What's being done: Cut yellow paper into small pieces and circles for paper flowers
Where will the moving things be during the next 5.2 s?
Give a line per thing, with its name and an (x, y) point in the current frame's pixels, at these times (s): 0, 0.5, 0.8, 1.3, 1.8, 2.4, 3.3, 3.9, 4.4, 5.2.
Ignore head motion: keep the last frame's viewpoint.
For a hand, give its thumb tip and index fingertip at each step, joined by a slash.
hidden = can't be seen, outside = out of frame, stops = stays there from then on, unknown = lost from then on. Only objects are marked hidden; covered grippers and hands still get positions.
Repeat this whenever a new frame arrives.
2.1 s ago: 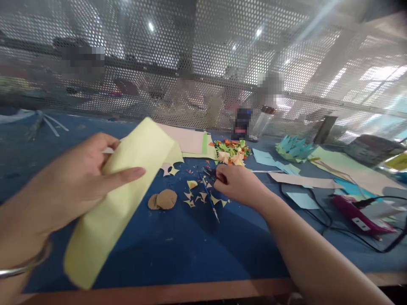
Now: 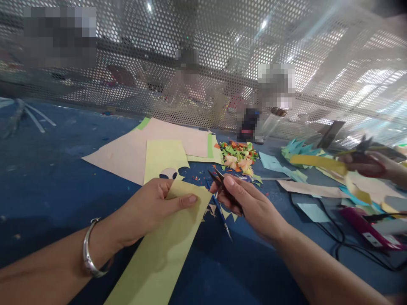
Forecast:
long yellow paper sheet: (164, 247) (165, 245) (165, 246) (165, 246) (165, 247) (165, 250) (170, 253) (169, 255) stops
dark red thread snips: (221, 183) (218, 190) (217, 192) (217, 193) (217, 193) (215, 195) (214, 198) (213, 200) stops
left hand: (202, 199)/(199, 208) (197, 195)/(196, 202) (200, 200)/(198, 207) (200, 202)/(198, 208) (200, 195)/(198, 207) (201, 199)/(199, 209) (204, 204)/(200, 216) (205, 206)/(200, 218) (206, 213)/(203, 220) (208, 213)/(201, 219)
right hand: (225, 178)/(212, 195) (216, 195)/(218, 204) (215, 198)/(221, 208) (215, 199)/(223, 210) (215, 199)/(224, 211) (214, 201)/(223, 213) (213, 205)/(221, 215) (213, 208)/(223, 217) stops

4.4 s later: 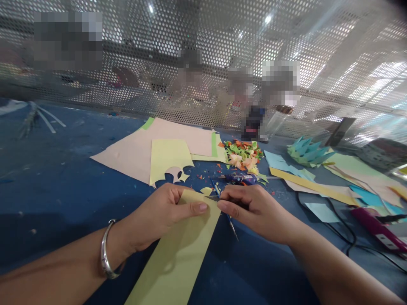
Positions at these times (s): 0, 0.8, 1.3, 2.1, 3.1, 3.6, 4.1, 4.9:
long yellow paper sheet: (177, 252) (179, 253) (181, 252) (183, 254) (181, 253) (186, 255) (186, 257) (185, 261)
left hand: (213, 211)/(209, 217) (214, 210)/(207, 217) (210, 198)/(205, 209) (212, 200)/(203, 214) (211, 199)/(209, 216) (213, 200)/(215, 215) (214, 200)/(217, 212) (214, 204)/(216, 218)

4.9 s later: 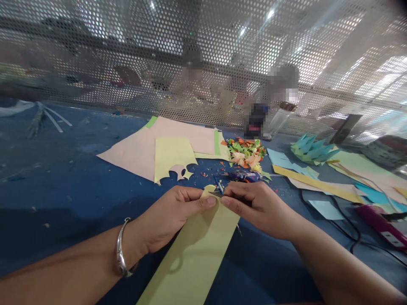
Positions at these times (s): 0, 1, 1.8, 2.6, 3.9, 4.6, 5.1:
long yellow paper sheet: (193, 252) (192, 254) (192, 256) (124, 228) (132, 208) stops
dark red thread snips: (221, 196) (222, 197) (222, 198) (235, 190) (231, 194) (233, 198) hidden
narrow yellow paper strip: hidden hidden hidden hidden (213, 193) (215, 182) (216, 182)
left hand: (219, 199)/(221, 213) (219, 204)/(222, 215) (221, 206)/(221, 216) (168, 165)/(166, 171) (213, 203)/(209, 200) (220, 183)/(214, 187) (221, 181)/(213, 194)
right hand: (222, 201)/(231, 211) (221, 203)/(230, 212) (220, 204)/(229, 213) (229, 192)/(241, 197) (226, 198)/(239, 200) (229, 202)/(244, 206) (227, 203)/(222, 198)

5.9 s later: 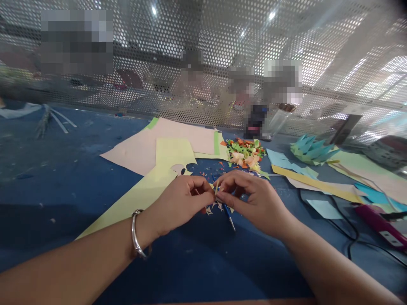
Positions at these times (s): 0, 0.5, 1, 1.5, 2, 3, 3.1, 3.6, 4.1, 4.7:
thin blue quilling tool: (229, 216) (229, 216) (229, 216) (229, 216) (229, 216) (229, 216) (229, 216) (231, 216) (230, 194) (227, 187)
narrow yellow paper strip: (216, 191) (214, 195) (214, 198) (216, 197) (220, 198) (207, 174) (207, 174) (205, 172) (206, 173) (206, 179)
left hand: (216, 198)/(212, 203) (215, 202)/(212, 210) (217, 201)/(212, 208) (220, 205)/(212, 197) (224, 206)/(214, 201) (212, 178)/(205, 174) (212, 178)/(205, 174) (210, 177)/(205, 173) (211, 179)/(206, 176) (212, 184)/(207, 179)
right hand: (220, 194)/(222, 197) (217, 198)/(222, 198) (217, 196)/(224, 193) (220, 196)/(225, 190) (220, 193)/(227, 188) (240, 202)/(243, 205) (241, 199)/(246, 202) (228, 207)/(237, 210) (237, 208)/(240, 211) (240, 201)/(242, 200)

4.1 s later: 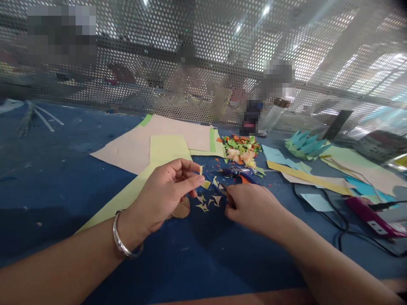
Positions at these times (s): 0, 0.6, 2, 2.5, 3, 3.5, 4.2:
thin blue quilling tool: (225, 192) (221, 186) (220, 190) (220, 200) (221, 194) (221, 189) (228, 173)
narrow yellow paper strip: (201, 171) (201, 177) (199, 198) (197, 208) (195, 206) (193, 196) (189, 182)
left hand: (206, 177)/(200, 174) (207, 182)/(202, 177) (208, 176)/(197, 201) (208, 196)/(199, 208) (210, 197)/(202, 204) (207, 186)/(199, 195) (199, 171)/(193, 179)
right hand: (233, 206)/(236, 208) (236, 198)/(238, 197) (237, 204)/(238, 206) (239, 205)/(241, 206) (234, 202)/(230, 203) (230, 201)/(242, 210) (241, 178)/(240, 179)

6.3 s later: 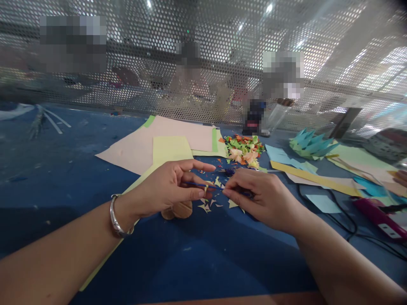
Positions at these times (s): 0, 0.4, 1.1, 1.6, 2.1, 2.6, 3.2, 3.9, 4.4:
thin blue quilling tool: (213, 186) (213, 187) (214, 188) (216, 189) (217, 191) (215, 195) (216, 197) (214, 199) (214, 200)
narrow yellow paper strip: (205, 191) (206, 191) (208, 193) (206, 200) (205, 202) (205, 205) (206, 205) (205, 208) (204, 208)
left hand: (209, 194)/(214, 171) (210, 197)/(214, 174) (213, 199)/(214, 185) (216, 191)/(211, 189) (214, 192)/(213, 189) (214, 195)/(209, 206) (214, 197)/(212, 206) (214, 203)/(212, 207) (214, 202)/(210, 206)
right hand: (228, 191)/(230, 197) (228, 193)/(230, 199) (228, 192)/(229, 198) (226, 192)/(227, 198) (227, 194)/(227, 199) (226, 197)/(225, 201) (226, 199)/(224, 203) (224, 202)/(225, 208) (224, 204)/(225, 208)

